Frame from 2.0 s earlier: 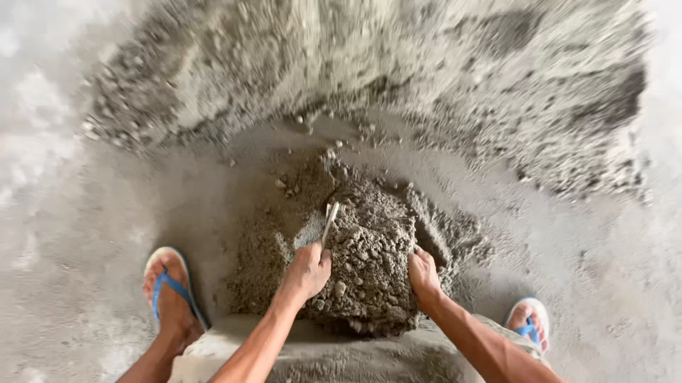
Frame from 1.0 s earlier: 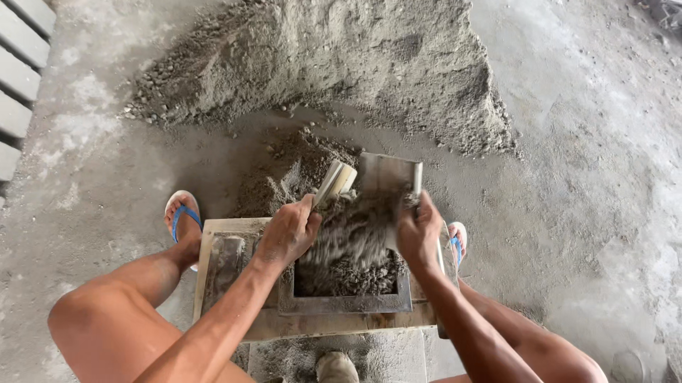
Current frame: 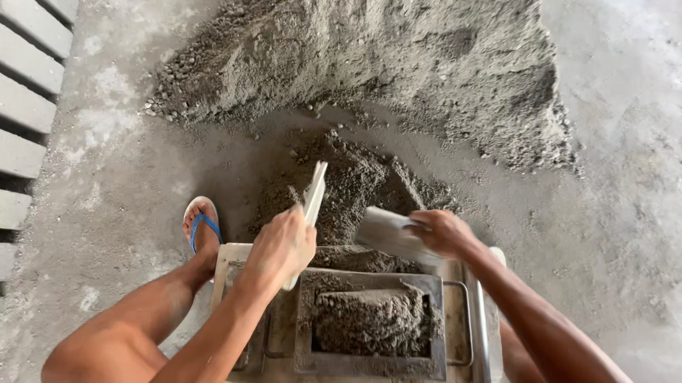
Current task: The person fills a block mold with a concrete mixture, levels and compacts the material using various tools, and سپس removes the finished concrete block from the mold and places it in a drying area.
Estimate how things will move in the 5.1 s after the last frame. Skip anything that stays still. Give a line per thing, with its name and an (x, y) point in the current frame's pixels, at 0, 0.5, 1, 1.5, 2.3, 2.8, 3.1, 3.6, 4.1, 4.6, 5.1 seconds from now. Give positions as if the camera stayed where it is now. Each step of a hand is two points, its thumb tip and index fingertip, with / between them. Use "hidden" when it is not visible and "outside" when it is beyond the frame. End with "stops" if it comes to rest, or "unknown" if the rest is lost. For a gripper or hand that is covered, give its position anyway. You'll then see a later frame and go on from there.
ribbed metal scraper: (310, 213) (291, 265) (331, 256) (342, 252) (323, 210) (305, 227) (335, 249) (336, 263) (379, 279) (266, 274) (332, 210)
metal scraper with raised lip: (396, 236) (364, 247) (375, 285) (422, 312) (394, 244) (372, 247) (368, 282) (434, 281) (369, 331) (481, 282) (372, 199)
left hand: (311, 232)/(305, 236) (292, 289)/(287, 294) (325, 343)/(317, 316) (328, 323)/(333, 309) (311, 222)/(313, 206) (300, 256)/(290, 238) (314, 328)/(319, 295) (337, 350)/(336, 317) (348, 323)/(379, 308) (268, 294)/(264, 302) (315, 214)/(305, 226)
right hand: (408, 235)/(409, 234) (361, 247)/(362, 240) (409, 332)/(377, 326) outside/(451, 372) (407, 242)/(408, 237) (387, 251)/(379, 243) (400, 316)/(374, 313) (463, 375)/(444, 331) (434, 362)/(422, 360) (479, 311)/(475, 321) (464, 250)/(461, 251)

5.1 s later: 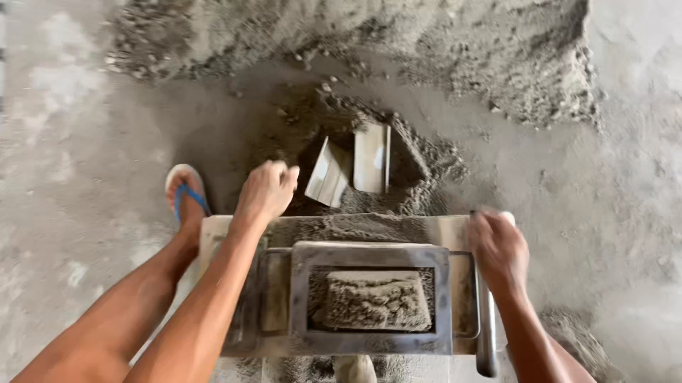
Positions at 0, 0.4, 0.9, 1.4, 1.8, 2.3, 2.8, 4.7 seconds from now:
steel pipe: (485, 309) (485, 309) (485, 309) (485, 309) (485, 309) (476, 289) (509, 297) outside
light wooden float with handle: hidden hidden outside outside outside (424, 375) (424, 345) (341, 324)
left hand: (299, 177)/(289, 191) (244, 247)/(251, 260) (119, 356)/(112, 352) outside outside/(27, 362) (443, 371)/(420, 317) (438, 341)/(418, 309) (328, 349)/(324, 273)
right hand: (473, 215)/(468, 215) (493, 284)/(475, 288) (84, 341)/(101, 333) outside/(90, 378) (260, 317)/(266, 283) (467, 282)/(486, 275) (508, 286)/(507, 292) outside

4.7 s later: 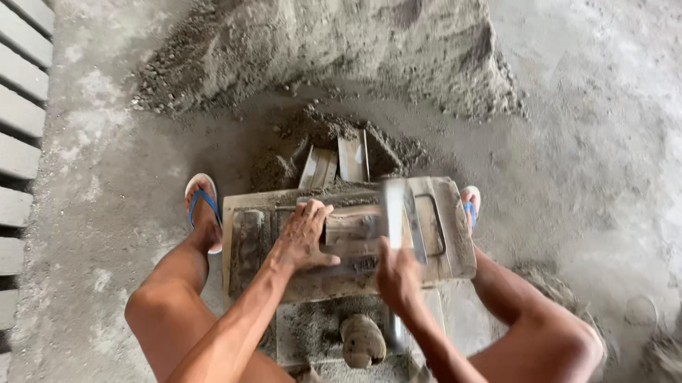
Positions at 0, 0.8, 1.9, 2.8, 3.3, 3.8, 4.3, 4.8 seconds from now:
steel pipe: (395, 255) (454, 271) (429, 264) stops
light wooden float with handle: (346, 232) (376, 229) (69, 310) outside outside outside (298, 159) (311, 161)
green scrub brush: hidden hidden hidden outside outside (89, 327) (290, 199) (340, 157)
left hand: (339, 275)/(330, 218) (391, 264)/(374, 219) (136, 313)/(107, 280) outside outside outside (285, 155)/(301, 157) (288, 145)/(278, 142)
right hand: (403, 244)/(393, 261) (449, 240)/(444, 270) (123, 293)/(103, 271) outside outside (145, 272)/(146, 252) (287, 210)/(277, 183) (339, 130)/(342, 107)

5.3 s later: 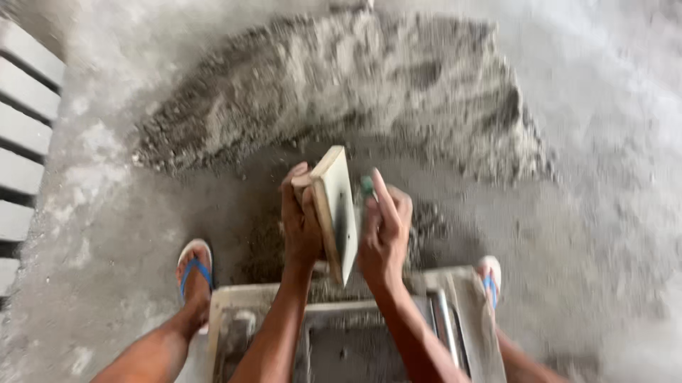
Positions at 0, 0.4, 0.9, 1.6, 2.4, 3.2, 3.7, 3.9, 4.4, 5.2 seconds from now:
light wooden float with handle: (334, 215) (312, 238) (334, 295) (334, 240) outside outside hidden hidden hidden hidden
green scrub brush: (367, 197) (335, 265) (339, 265) (345, 266) outside hidden hidden hidden hidden hidden
left hand: (308, 199)/(306, 177) (271, 221)/(277, 199) (311, 253)/(328, 243) (309, 220)/(317, 202) outside outside outside/(381, 342) outside (529, 367)/(517, 329) outside
right hand: (364, 220)/(371, 194) (351, 268)/(341, 254) (351, 237)/(349, 210) (359, 281)/(358, 257) outside outside (385, 364)/(385, 325) outside/(368, 360) outside outside

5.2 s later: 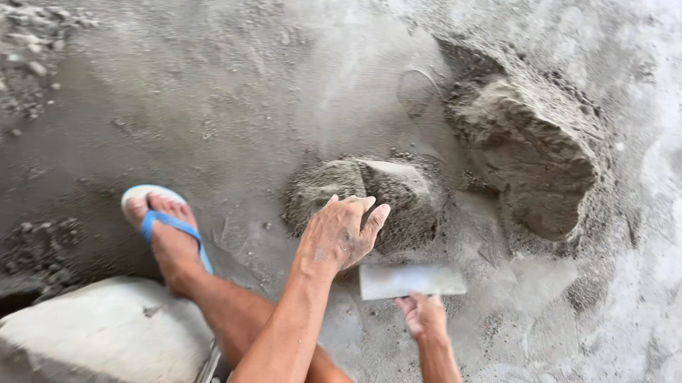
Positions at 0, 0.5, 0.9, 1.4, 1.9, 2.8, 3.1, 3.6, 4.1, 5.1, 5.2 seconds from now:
flat rectangular metal plate: (412, 280) (411, 225) (318, 252) outside hidden outside outside outside outside outside outside
left hand: (384, 213)/(368, 224) (345, 217)/(334, 209) outside/(85, 331) outside outside outside outside outside outside outside outside
right hand: (411, 294)/(434, 286) (410, 248)/(418, 240) (338, 274)/(352, 258) outside outside outside outside outside outside outside outside

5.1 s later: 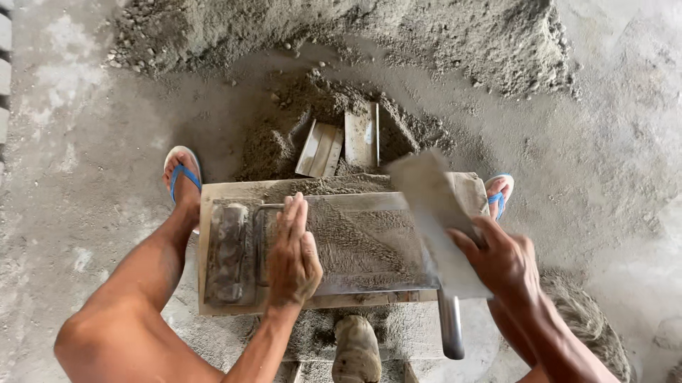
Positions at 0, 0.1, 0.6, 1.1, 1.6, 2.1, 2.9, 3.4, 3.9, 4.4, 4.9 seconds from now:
steel pipe: (449, 309) (449, 309) (449, 309) (449, 309) (449, 309) (449, 309) (449, 309) (449, 309) (449, 309) (463, 273) (466, 273)
flat rectangular metal plate: (442, 223) (436, 241) (373, 242) (412, 207) (485, 233) (633, 319) (649, 349) stops
dark press plate with handle: (228, 253) (228, 253) (228, 253) (228, 253) (228, 253) (228, 253) (228, 253) (241, 241) (222, 248) (367, 238) (361, 239)
left hand: (306, 239)/(303, 205) (301, 241)/(300, 207) (305, 243)/(303, 209) (316, 238)/(315, 204) (326, 235)/(332, 207) (672, 283)/(639, 286) (568, 262)/(561, 259) (246, 240)/(221, 235) (235, 240)/(206, 245) (401, 272)/(386, 229) (403, 271)/(388, 230)
right hand: (447, 242)/(450, 232) (433, 255)/(451, 253) (384, 263)/(403, 270) (449, 215)/(457, 216) (494, 254)/(503, 267) outside (592, 268)/(582, 284) (303, 249)/(312, 257) (486, 266)/(490, 242) (477, 273)/(464, 279) (480, 269)/(472, 260)

